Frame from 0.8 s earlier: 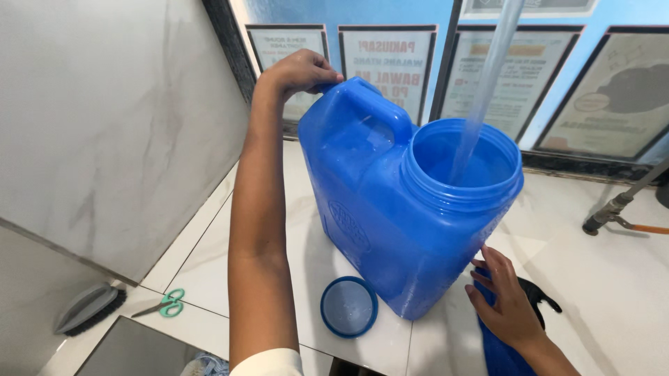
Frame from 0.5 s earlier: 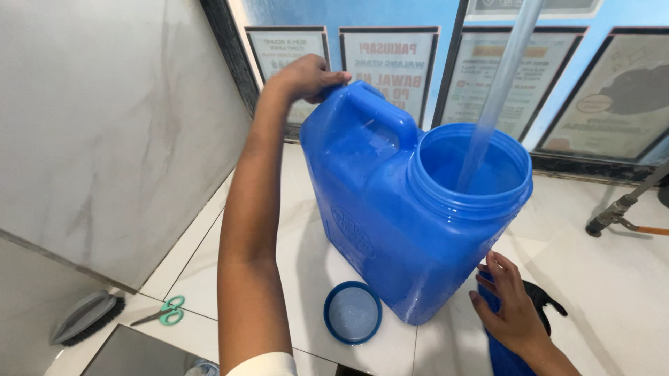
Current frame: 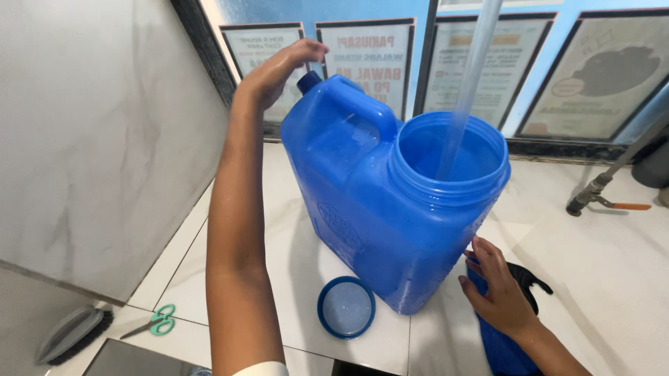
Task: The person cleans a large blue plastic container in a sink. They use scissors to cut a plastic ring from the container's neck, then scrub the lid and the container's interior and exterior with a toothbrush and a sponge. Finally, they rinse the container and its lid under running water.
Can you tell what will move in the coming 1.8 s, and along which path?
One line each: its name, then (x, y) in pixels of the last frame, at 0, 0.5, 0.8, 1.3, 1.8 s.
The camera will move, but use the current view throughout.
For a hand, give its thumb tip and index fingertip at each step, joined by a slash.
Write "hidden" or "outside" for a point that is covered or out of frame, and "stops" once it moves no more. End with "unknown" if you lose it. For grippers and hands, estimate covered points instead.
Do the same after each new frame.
left hand: (322, 59)/(324, 58) (316, 70)/(295, 81) (311, 54)/(294, 79) (311, 70)/(308, 80) (262, 184)/(250, 163)
right hand: (462, 279)/(472, 235) (461, 278)/(469, 239) (466, 273)/(467, 237) (462, 278)/(465, 239) (581, 302)/(561, 281)

